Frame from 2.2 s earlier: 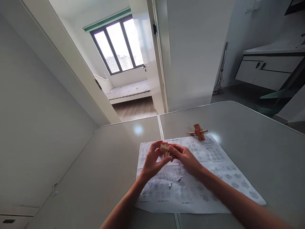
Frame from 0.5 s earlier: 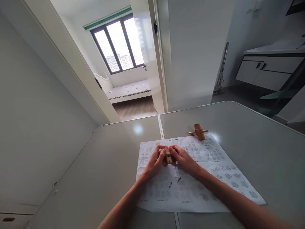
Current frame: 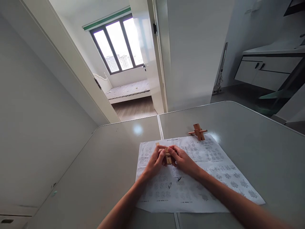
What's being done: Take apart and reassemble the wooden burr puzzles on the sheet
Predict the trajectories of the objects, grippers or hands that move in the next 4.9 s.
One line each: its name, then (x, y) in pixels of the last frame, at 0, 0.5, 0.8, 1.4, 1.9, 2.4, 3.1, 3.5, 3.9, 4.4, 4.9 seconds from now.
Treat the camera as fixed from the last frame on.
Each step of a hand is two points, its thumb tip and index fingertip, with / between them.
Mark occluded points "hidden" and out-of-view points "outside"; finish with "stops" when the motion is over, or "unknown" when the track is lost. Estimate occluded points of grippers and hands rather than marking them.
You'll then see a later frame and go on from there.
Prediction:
light wooden burr puzzle: (168, 156) (165, 155) (166, 157) (166, 157) (165, 153) (154, 143) (158, 145) stops
light notched wooden puzzle piece: (158, 145) (158, 145) (158, 145) (158, 145) (158, 145) (158, 145) (165, 150) (169, 151) (171, 151) stops
left hand: (165, 149)/(168, 151) (163, 147)/(167, 151) (162, 147)/(163, 153) (161, 147)/(163, 155) (174, 160)/(170, 149) (161, 148)/(155, 138) (160, 149)/(159, 141) (162, 148)/(163, 145) stops
right hand: (168, 148)/(167, 154) (168, 149)/(165, 149) (166, 152)/(161, 151) (166, 151)/(162, 152) (169, 148)/(165, 146) (167, 152)/(165, 145) (167, 156)/(162, 147) (166, 158)/(165, 149) (169, 154)/(168, 153) (172, 154)/(169, 151) (172, 152)/(169, 150)

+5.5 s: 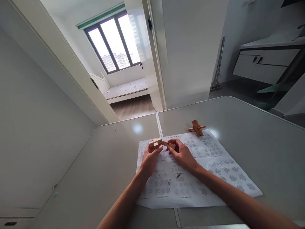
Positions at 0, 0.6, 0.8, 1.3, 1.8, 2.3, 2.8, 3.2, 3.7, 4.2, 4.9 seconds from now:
light wooden burr puzzle: (155, 144) (158, 144) (159, 145) (161, 147) (161, 147) (161, 148) (161, 149) (161, 150) (162, 149) (163, 148) (165, 151)
left hand: (162, 147)/(159, 141) (165, 150)/(158, 139) (167, 151)/(159, 140) (167, 153)/(160, 141) (166, 153)/(160, 141) (165, 155)/(162, 142) (164, 156)/(162, 143) (166, 157)/(164, 143) (167, 155)/(163, 143) (172, 157)/(166, 143) (173, 161)/(168, 144)
right hand: (168, 147)/(168, 144) (167, 146)/(166, 145) (167, 147)/(167, 143) (168, 147)/(166, 144) (167, 149)/(165, 147) (168, 150)/(162, 147) (168, 150)/(161, 147) (167, 152)/(160, 149) (167, 150)/(163, 146) (167, 146)/(166, 148) (168, 149)/(176, 155)

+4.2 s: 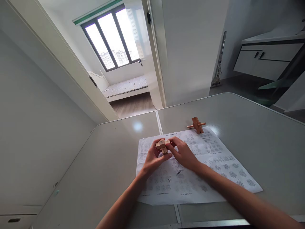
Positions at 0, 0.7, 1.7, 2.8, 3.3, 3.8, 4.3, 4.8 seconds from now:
light wooden burr puzzle: (163, 146) (164, 149) (164, 149) (175, 131) (183, 129) (184, 129) stops
left hand: (171, 154)/(165, 140) (173, 159)/(168, 142) (173, 157)/(166, 142) (158, 144)/(152, 134) (159, 145)/(155, 136) (160, 146)/(156, 138) (164, 154)/(162, 142) (163, 154)/(161, 142)
right hand: (167, 144)/(166, 146) (168, 146)/(176, 152) (167, 144)/(173, 155) (175, 132)/(175, 137) (181, 129)/(181, 133) (181, 128)/(182, 133) (169, 137)/(173, 143) (166, 141)/(169, 145)

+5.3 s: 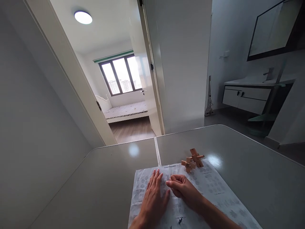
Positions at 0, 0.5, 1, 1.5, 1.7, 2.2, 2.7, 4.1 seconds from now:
left hand: (165, 192)/(164, 175) (165, 191)/(164, 175) (165, 190)/(164, 174) (165, 190)/(164, 174) (166, 190)/(164, 174) (166, 190)/(164, 174) (166, 190)/(164, 174) (151, 178)/(145, 188)
right hand: (167, 181)/(180, 186) (170, 187)/(182, 186) (173, 188)/(183, 187) (173, 188)/(183, 187) (173, 188)/(184, 187) (173, 188)/(184, 186) (173, 187)/(184, 186) (174, 184)/(185, 183)

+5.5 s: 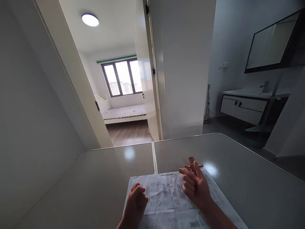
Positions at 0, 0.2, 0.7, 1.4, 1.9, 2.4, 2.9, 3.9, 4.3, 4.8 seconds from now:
reddish-brown wooden cross puzzle: (193, 165) (193, 165) (193, 165) (193, 165) (193, 165) (196, 166) (195, 166) (199, 163) (184, 177) (172, 195)
left hand: (145, 190)/(134, 195) (145, 190)/(134, 195) (145, 188)/(134, 194) (144, 187)/(133, 193) (144, 187)/(133, 194) (144, 186)/(134, 193) (144, 185)/(133, 192) (145, 186)/(134, 193) (157, 190)/(144, 198) (157, 200)/(161, 174)
right hand: (195, 162)/(193, 179) (196, 162)/(194, 178) (202, 161)/(189, 168) (217, 160)/(200, 152) (214, 160)/(201, 152) (212, 162)/(203, 156) (210, 162)/(203, 159) (220, 160)/(215, 158) (203, 167)/(200, 175) (186, 183)/(185, 192)

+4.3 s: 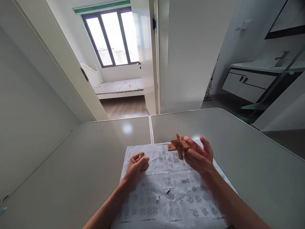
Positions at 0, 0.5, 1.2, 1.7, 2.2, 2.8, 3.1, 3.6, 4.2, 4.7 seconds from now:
reddish-brown wooden cross puzzle: (179, 146) (166, 162) (162, 167) (159, 164) (154, 157) (154, 158) (155, 158) (154, 158) (153, 159) (156, 163)
left hand: (150, 158)/(137, 164) (150, 166)/(155, 144) (159, 166)/(169, 168) (159, 170)/(165, 155) (160, 167)/(156, 148) (162, 168)/(155, 148) (163, 170)/(155, 148) (162, 169)/(153, 148) (160, 167)/(152, 149) (160, 169)/(158, 154)
right hand: (198, 137)/(195, 144) (179, 151)/(179, 159) (172, 155)/(169, 166) (171, 157)/(165, 160) (166, 152)/(158, 149) (159, 156)/(157, 158) (160, 155)/(158, 159) (160, 155)/(158, 158) (159, 159)/(157, 153) (157, 167)/(154, 151)

